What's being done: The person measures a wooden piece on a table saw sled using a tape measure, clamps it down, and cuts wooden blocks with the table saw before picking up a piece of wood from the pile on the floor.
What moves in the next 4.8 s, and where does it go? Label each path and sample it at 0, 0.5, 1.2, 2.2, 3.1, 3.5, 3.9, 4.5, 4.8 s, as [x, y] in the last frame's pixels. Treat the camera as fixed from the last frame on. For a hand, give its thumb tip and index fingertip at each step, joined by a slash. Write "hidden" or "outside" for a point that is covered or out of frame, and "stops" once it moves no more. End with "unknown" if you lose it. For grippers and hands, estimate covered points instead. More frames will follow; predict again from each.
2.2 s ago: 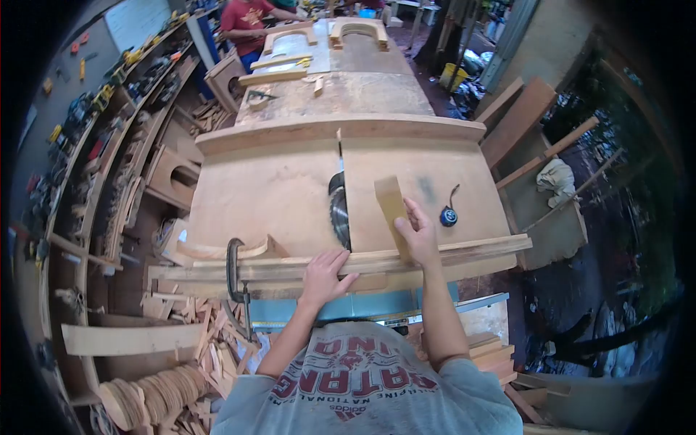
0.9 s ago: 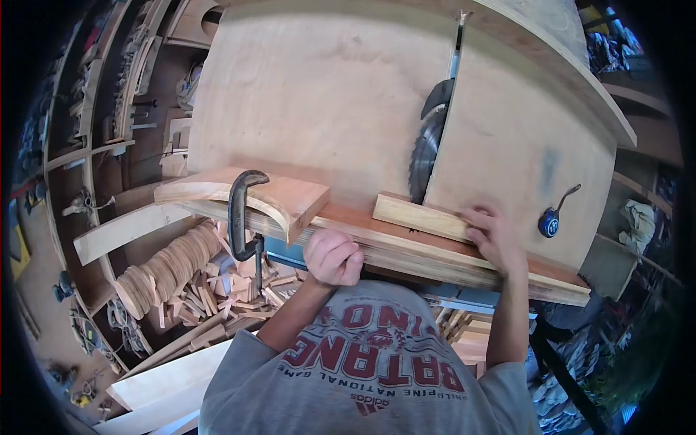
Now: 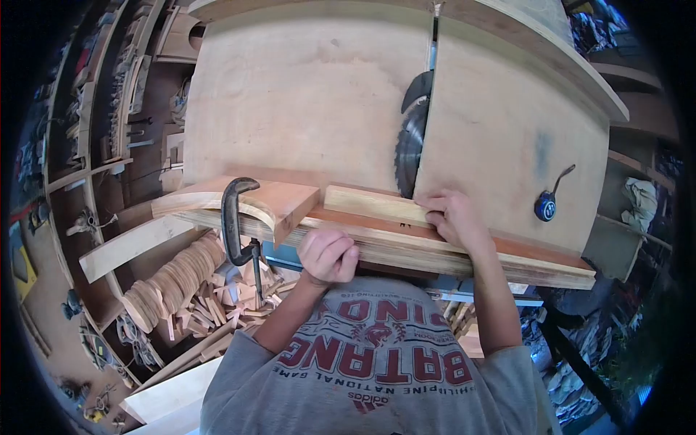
short pale wooden block: [377, 206] [446, 219] [446, 220] [440, 218] [435, 216] stops
right hand: [434, 215]/[422, 201] [492, 233]/[482, 215] [493, 234]/[483, 214] [488, 232]/[478, 215] stops

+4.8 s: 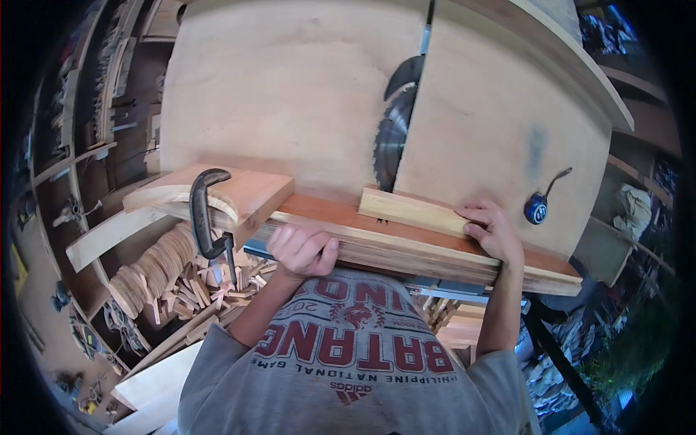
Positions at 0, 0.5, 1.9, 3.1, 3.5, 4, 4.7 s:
short pale wooden block: [414, 212] [415, 212] [415, 210] [401, 215] [402, 224] [396, 235] [399, 239]
left hand: [332, 236]/[324, 239] [332, 236]/[324, 239] [331, 235]/[323, 240] [343, 242]/[329, 227] [344, 249]/[328, 237] outside outside
right hand: [467, 230]/[459, 212] [468, 230]/[458, 210] [467, 230]/[459, 210] [437, 269]/[436, 230] [433, 270]/[430, 232] [430, 282]/[429, 242] [428, 286]/[426, 246]

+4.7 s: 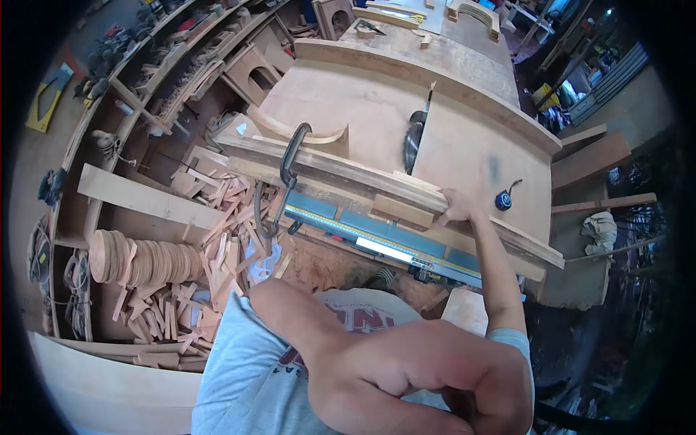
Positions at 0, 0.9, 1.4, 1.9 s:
left hand: outside [307, 375]/[478, 366] [347, 404]/[446, 395] [388, 404]/[468, 392]

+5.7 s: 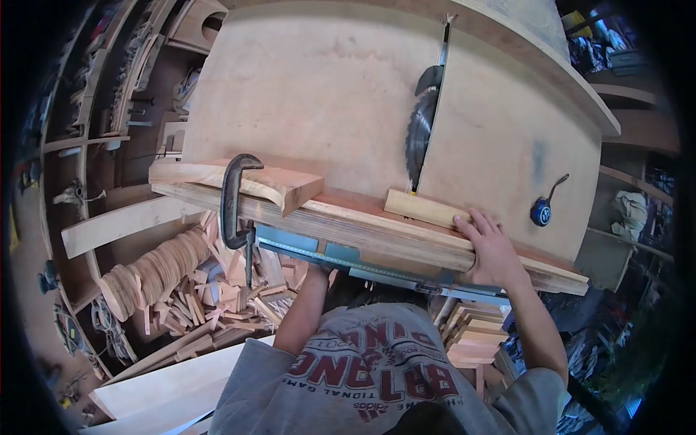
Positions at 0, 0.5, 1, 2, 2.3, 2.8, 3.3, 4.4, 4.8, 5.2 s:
short pale wooden block: [430, 211] [427, 210] [427, 210] [431, 197] [430, 194] [434, 185] [437, 174] [443, 146] [446, 132] [450, 116]
plywood table saw sled: [391, 125] [391, 125] [391, 125] [390, 118] [388, 116] [389, 108] [391, 96] [400, 72] [402, 62] [404, 45]
right hand: [468, 276]/[460, 218] [467, 273]/[457, 221] [467, 273]/[459, 221] [473, 261]/[463, 210] [473, 259]/[463, 208] [478, 249]/[466, 199] [482, 238]/[469, 188] [492, 210]/[476, 160] [496, 195]/[479, 146] [500, 180]/[483, 130]

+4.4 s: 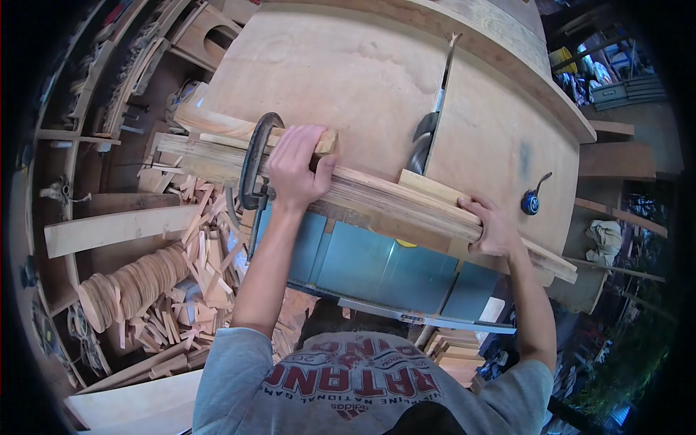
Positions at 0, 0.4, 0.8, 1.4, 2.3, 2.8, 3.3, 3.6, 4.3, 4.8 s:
short pale wooden block: [434, 188] [437, 174] [445, 162] [427, 240] [422, 253] [426, 256] [426, 263] [424, 260] [412, 255] [414, 251]
plywood table saw sled: [400, 116] [403, 106] [405, 90] [389, 140] [387, 165] stops
small wooden offcut: hidden hidden hidden hidden [384, 243] [384, 243] [377, 239] [365, 330] hidden hidden
left hand: [338, 150]/[322, 130] [343, 130]/[329, 111] [351, 110]/[337, 94] [325, 196]/[301, 190] [315, 322]/[312, 321] [373, 241]/[361, 238] [372, 232]/[363, 229] [344, 326]/[336, 319] [285, 329]/[282, 324] [295, 313]/[293, 310]
right hand: [475, 247]/[463, 202] [479, 233]/[466, 189] [483, 220]/[471, 174] [459, 285]/[453, 240] [449, 309]/[445, 261] [445, 308]/[447, 263] [440, 310]/[448, 264] [448, 262]/[449, 251] [458, 273]/[452, 258] [462, 271]/[459, 263]

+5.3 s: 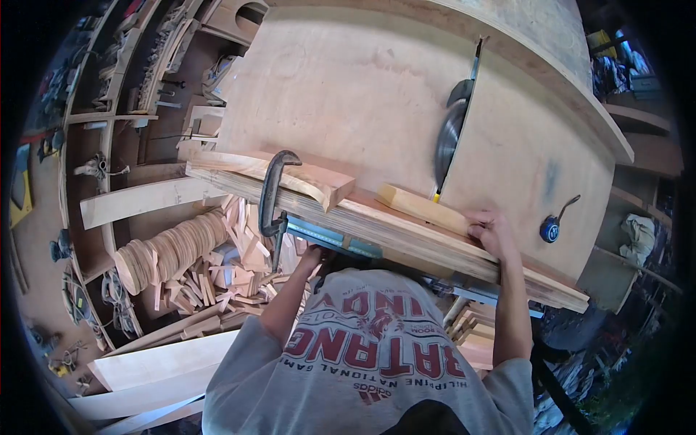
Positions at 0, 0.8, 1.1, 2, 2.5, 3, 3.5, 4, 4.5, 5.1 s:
short pale wooden block: [426, 209] [413, 204] [415, 205] stops
left hand: [324, 245]/[331, 247] [342, 222]/[354, 222] [348, 221]/[359, 221] [356, 220]/[369, 219] [356, 219]/[370, 218] [350, 227]/[364, 226] [370, 260]/[380, 219] [368, 230]/[394, 190] [365, 226]/[393, 197] [367, 227]/[391, 199]
right hand: [471, 232]/[464, 214] [452, 223]/[466, 195] [461, 268]/[471, 224] [465, 275]/[460, 225] stops

